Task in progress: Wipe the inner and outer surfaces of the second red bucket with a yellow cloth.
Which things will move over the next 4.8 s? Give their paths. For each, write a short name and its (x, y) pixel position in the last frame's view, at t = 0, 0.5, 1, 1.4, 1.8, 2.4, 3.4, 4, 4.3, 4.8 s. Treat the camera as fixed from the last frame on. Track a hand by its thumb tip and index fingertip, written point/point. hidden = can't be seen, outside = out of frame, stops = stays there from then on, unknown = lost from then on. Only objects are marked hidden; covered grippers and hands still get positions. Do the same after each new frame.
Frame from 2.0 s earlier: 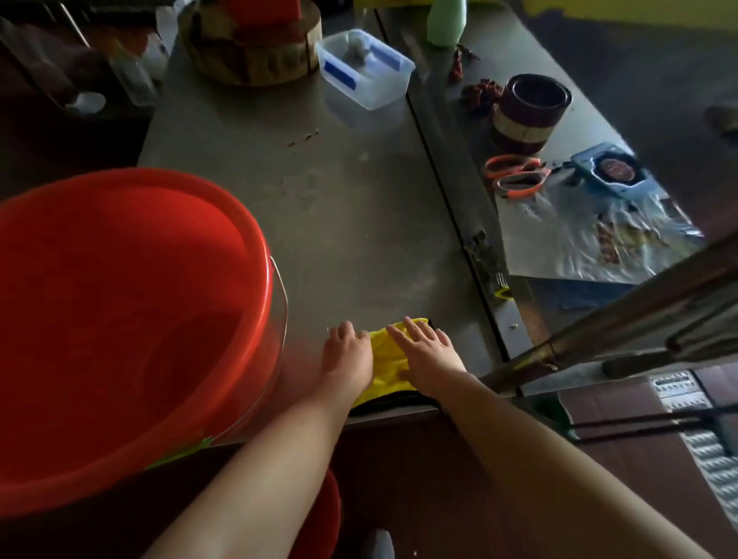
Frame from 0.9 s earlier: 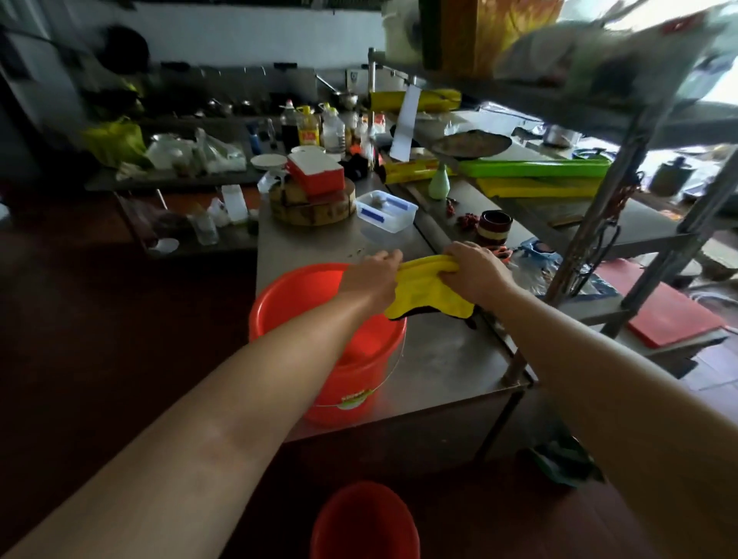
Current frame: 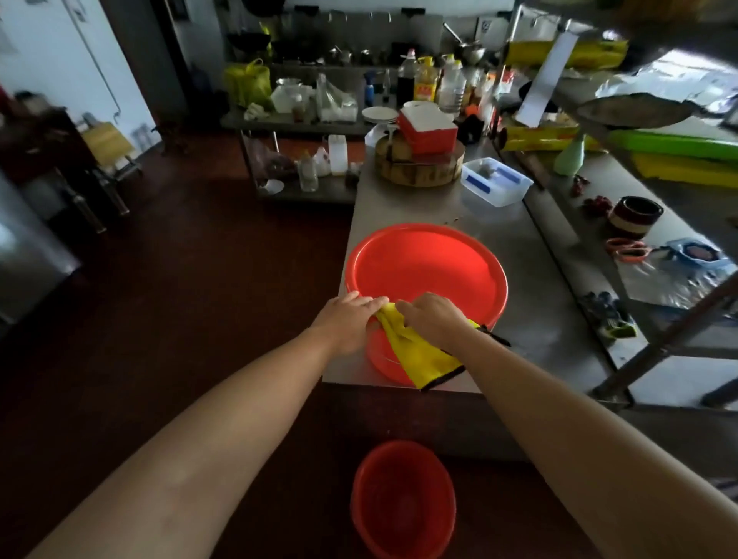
yellow cloth with black trim: (424, 346) (419, 340) (417, 339) (410, 340) (415, 340) (450, 333) (420, 342) (429, 339) (423, 340) (450, 339)
red plastic bucket with wire handle: (424, 297) (422, 297) (423, 298) (422, 297) (422, 297) (417, 297) (407, 300) (407, 299) (409, 299) (415, 300)
left hand: (375, 322)/(384, 295) (372, 317)/(375, 290) (374, 323)/(370, 299) (367, 312)/(378, 293) (368, 316)/(376, 307) (357, 309)/(367, 295) (372, 338)/(376, 321) (369, 337)/(377, 318) (376, 337)/(386, 326) (396, 347)/(397, 330)
right hand: (401, 308)/(413, 328) (379, 327)/(391, 303) (387, 305)/(397, 305) (374, 335)/(391, 305) (376, 339)/(390, 310) (417, 349)/(424, 321) (386, 354)/(394, 320) (400, 356)/(407, 322) (408, 350)/(406, 319) (416, 359)/(420, 327)

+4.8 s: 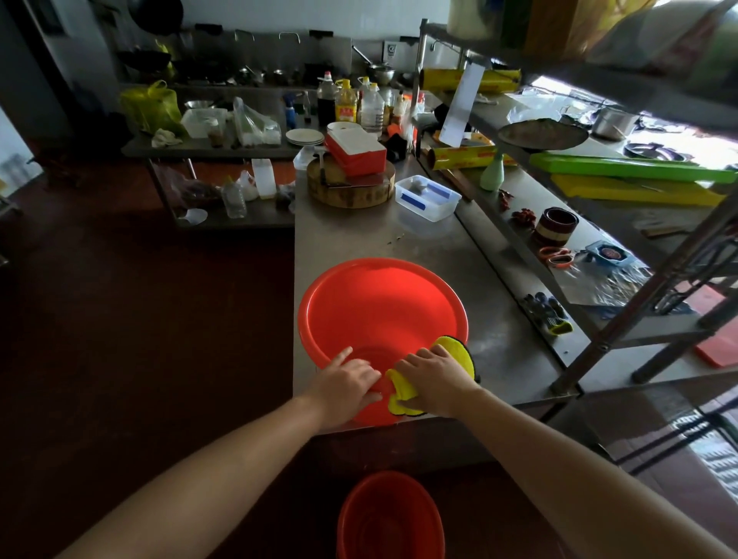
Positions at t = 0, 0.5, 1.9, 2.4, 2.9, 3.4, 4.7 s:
yellow cloth with black trim: (430, 376) (445, 372) (451, 372) (443, 385) (435, 385) (445, 380) (460, 369)
red plastic bucket with wire handle: (383, 335) (393, 335) (396, 335) (397, 341) (398, 336) (399, 335) (404, 332)
left hand: (379, 396)/(374, 375) (349, 374)/(355, 353) (351, 379)/(356, 359) (367, 389)/(374, 374) (388, 390)/(392, 371) (386, 392)/(386, 369) (375, 376)/(376, 355)
right hand: (400, 404)/(398, 367) (419, 398)/(417, 369) (428, 402)/(428, 372) (420, 416)/(416, 374) (416, 401)/(403, 365) (421, 404)/(413, 362) (442, 394)/(430, 356)

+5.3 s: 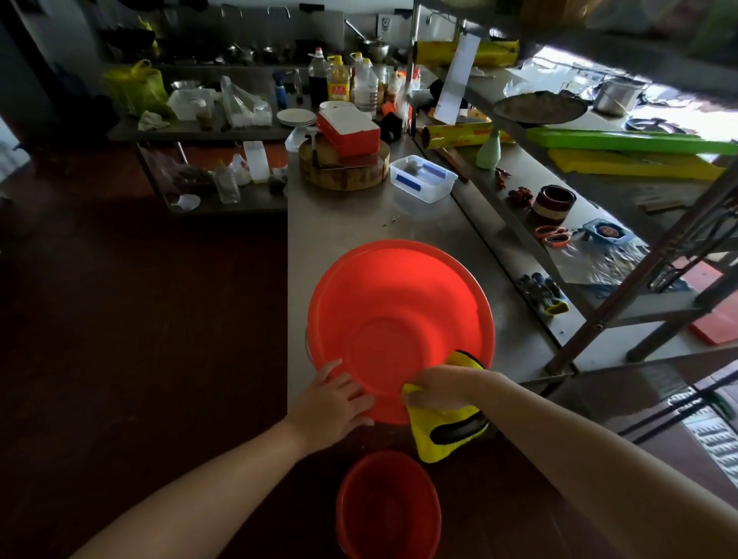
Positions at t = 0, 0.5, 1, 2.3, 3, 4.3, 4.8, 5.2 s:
yellow cloth with black trim: (445, 409) (442, 442) (439, 438) (421, 412) (413, 418) (430, 385) (435, 393) (414, 423)
red plastic bucket with wire handle: (399, 331) (410, 350) (412, 359) (424, 362) (420, 364) (412, 361) (413, 365) (419, 371)
left hand: (369, 424)/(368, 408) (379, 456)/(376, 436) (385, 468)/(362, 439) (385, 481)/(364, 445) (392, 484)/(366, 448) (403, 486)/(376, 452) (403, 489)/(376, 456) (400, 495)/(374, 466)
right hand: (405, 397)/(414, 395) (393, 428)/(405, 415) (418, 501)/(405, 432) (392, 412)/(389, 398) (379, 415)/(381, 401) (403, 405)/(406, 392) (411, 408)/(411, 397) (380, 425)/(378, 409)

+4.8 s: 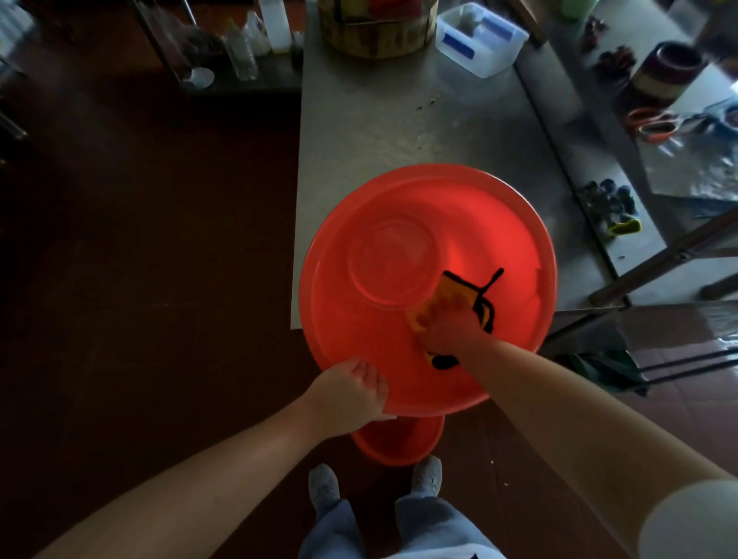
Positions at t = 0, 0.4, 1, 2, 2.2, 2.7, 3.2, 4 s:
yellow cloth with black trim: (450, 317) (421, 347) (426, 363) (430, 379) (425, 360) (420, 324) (433, 384) (419, 325)
red plastic bucket with wire handle: (426, 287) (431, 295) (433, 305) (427, 294) (435, 297) (439, 284) (429, 295) (433, 276)
left hand: (396, 418)/(371, 380) (392, 421)/(368, 390) (389, 430)/(366, 393) (378, 418)/(349, 388) (376, 420)/(351, 389) (387, 420)/(361, 388) (376, 421)/(354, 386) (390, 408)/(365, 380)
right hand: (419, 331)/(423, 318) (382, 346)/(384, 328) (390, 362)/(391, 342) (401, 386)/(399, 363) (391, 359)/(393, 341) (387, 327)/(393, 316) (396, 388)/(396, 362) (377, 332)/(389, 318)

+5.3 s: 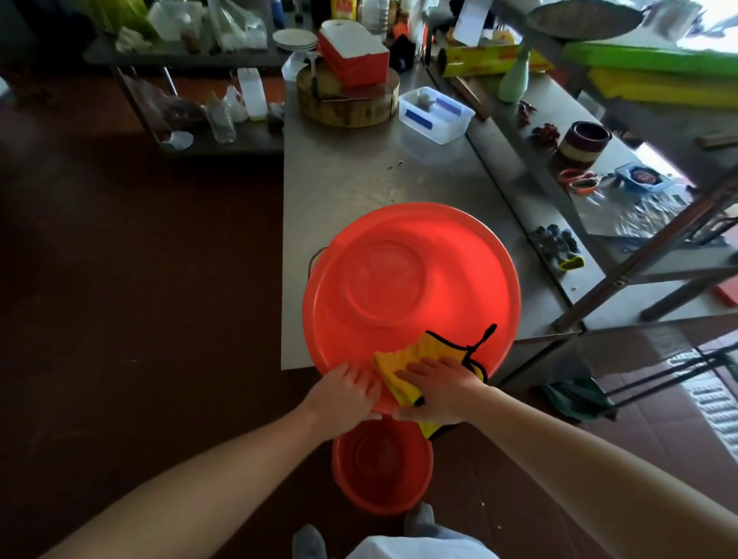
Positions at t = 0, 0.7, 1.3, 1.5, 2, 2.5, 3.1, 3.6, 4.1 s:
yellow cloth with black trim: (429, 377) (439, 325) (405, 342) (437, 321) (411, 346) (415, 357) (422, 371) (452, 378) (427, 354)
red plastic bucket with wire handle: (411, 307) (425, 308) (417, 303) (420, 306) (419, 302) (427, 310) (426, 310) (430, 310) (432, 310)
left hand: (373, 416)/(365, 379) (384, 419)/(374, 384) (385, 416)/(375, 382) (386, 417)/(376, 380) (390, 417)/(378, 382) (390, 419)/(381, 384) (390, 422)/(379, 388) (385, 418)/(370, 387) (384, 422)/(374, 391)
right hand: (396, 403)/(399, 369) (413, 344)/(416, 328) (379, 351)/(382, 336) (416, 342)/(420, 326) (393, 356)/(395, 339) (384, 368)/(389, 349) (391, 382)/(394, 361) (416, 394)/(421, 372) (398, 365)/(401, 349)

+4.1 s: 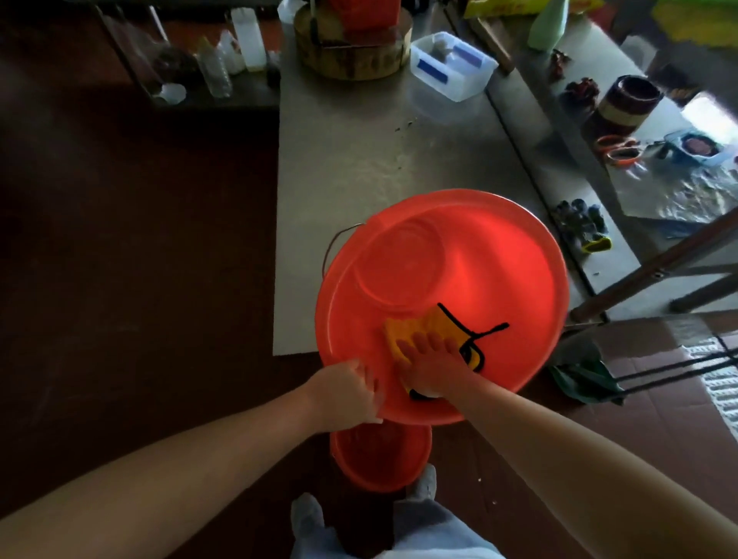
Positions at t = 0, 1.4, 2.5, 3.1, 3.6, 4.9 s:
yellow cloth with black trim: (431, 348) (420, 341) (442, 359) (434, 355) (437, 331) (441, 330)
red plastic bucket with wire handle: (439, 303) (432, 298) (417, 290) (415, 286) (442, 288) (433, 294)
left hand: (380, 428)/(370, 392) (374, 425)/(372, 384) (315, 356)/(318, 332) (374, 405)/(371, 358) (388, 407)/(389, 364) (394, 409)/(375, 379)
right hand: (399, 359)/(402, 340) (390, 354)/(393, 334) (438, 412)/(418, 364) (406, 408)/(409, 359) (406, 341)/(408, 319) (416, 341)/(419, 321)

